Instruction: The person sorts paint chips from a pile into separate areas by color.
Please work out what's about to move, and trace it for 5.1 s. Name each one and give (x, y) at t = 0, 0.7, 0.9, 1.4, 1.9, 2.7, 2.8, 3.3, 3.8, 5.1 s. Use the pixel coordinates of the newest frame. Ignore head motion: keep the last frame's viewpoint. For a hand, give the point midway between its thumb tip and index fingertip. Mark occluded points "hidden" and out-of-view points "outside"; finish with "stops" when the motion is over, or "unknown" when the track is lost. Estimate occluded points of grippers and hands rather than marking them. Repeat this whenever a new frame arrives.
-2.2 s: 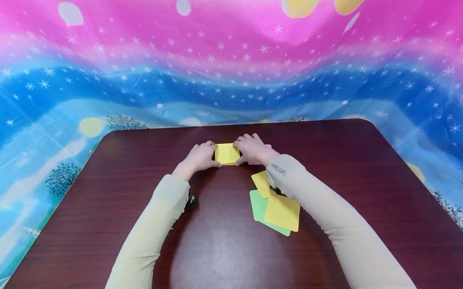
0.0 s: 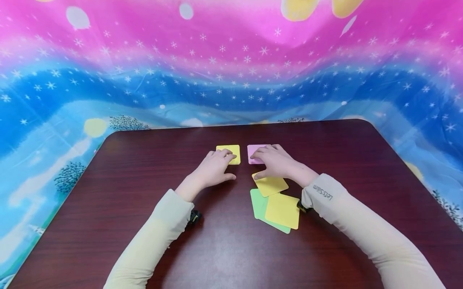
yellow paint chip: (270, 183) (270, 183) (270, 183) (270, 181) (269, 181) (259, 177) (258, 176) (248, 171) (240, 165) (227, 154)
left hand: (238, 167) (258, 179) (261, 184) (264, 186) (262, 185) (254, 182) (252, 180) (243, 173) (236, 166) (223, 154)
right hand: (255, 168) (270, 180) (272, 181) (274, 181) (273, 180) (267, 178) (265, 177) (256, 171) (248, 165) (235, 156)

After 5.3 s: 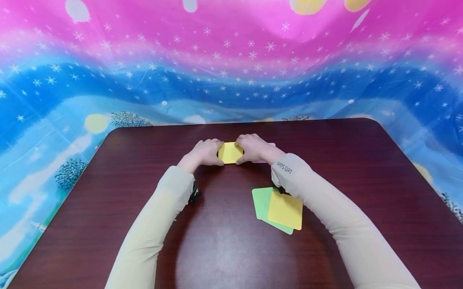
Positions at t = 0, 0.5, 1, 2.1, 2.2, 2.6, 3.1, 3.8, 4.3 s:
left hand: (226, 152) (227, 152) (227, 154) (234, 155) (235, 157) (243, 161) (256, 172) (268, 186) (280, 203)
right hand: (238, 155) (238, 154) (238, 155) (249, 154) (251, 155) (260, 160) (271, 168) (283, 182) (289, 197)

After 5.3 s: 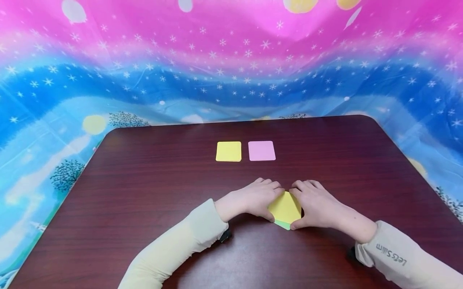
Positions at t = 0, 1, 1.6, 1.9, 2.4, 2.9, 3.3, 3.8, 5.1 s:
yellow paint chip: (285, 208) (282, 199) (269, 189) (261, 184) (247, 171) (239, 163) (233, 156) (230, 152) (228, 151)
left hand: (281, 207) (278, 199) (265, 189) (256, 184) (242, 172) (234, 164) (229, 158) (227, 154) (225, 152)
right hand: (294, 213) (292, 202) (278, 190) (269, 185) (255, 174) (246, 165) (242, 159) (237, 154) (235, 153)

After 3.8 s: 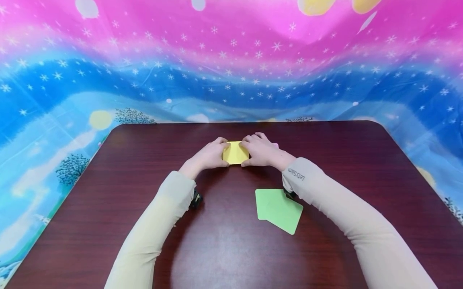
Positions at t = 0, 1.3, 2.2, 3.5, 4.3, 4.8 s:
left hand: (232, 154) (230, 153) (230, 153) (236, 160) (249, 173) (258, 184)
right hand: (242, 155) (240, 154) (241, 156) (250, 158) (267, 171) (275, 183)

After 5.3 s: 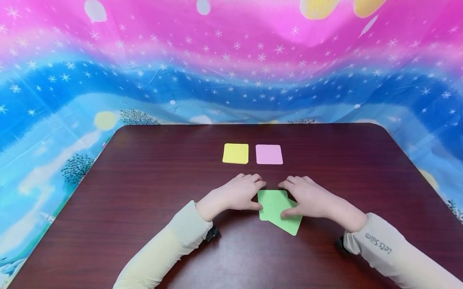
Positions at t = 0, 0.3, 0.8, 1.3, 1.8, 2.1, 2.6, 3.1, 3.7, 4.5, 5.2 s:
green paint chip: (287, 215) (287, 215) (285, 213) (284, 212) (283, 210) (280, 205) (269, 199) (254, 193) (236, 184) (219, 174) (210, 167)
left hand: (266, 197) (272, 202) (278, 210) (279, 212) (279, 209) (275, 206) (264, 199) (250, 192) (232, 184) (215, 174) (206, 167)
right hand: (283, 203) (288, 214) (293, 221) (295, 220) (294, 214) (290, 209) (278, 201) (262, 194) (244, 186) (226, 177) (217, 170)

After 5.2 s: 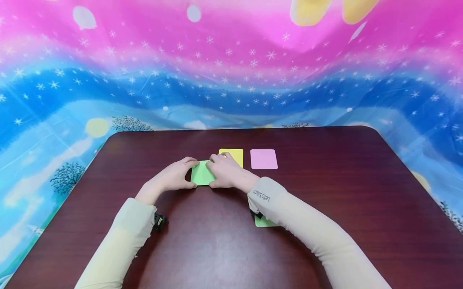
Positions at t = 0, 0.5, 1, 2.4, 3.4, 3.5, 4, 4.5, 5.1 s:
green paint chip: (204, 173) (200, 165) (198, 161) stops
left hand: (200, 173) (196, 166) (195, 162) (195, 161) (203, 166) (204, 167) (215, 179) (231, 189) (244, 199)
right hand: (211, 176) (207, 169) (204, 163) (204, 163) (208, 166) (209, 167) (223, 172) (240, 178) (262, 193)

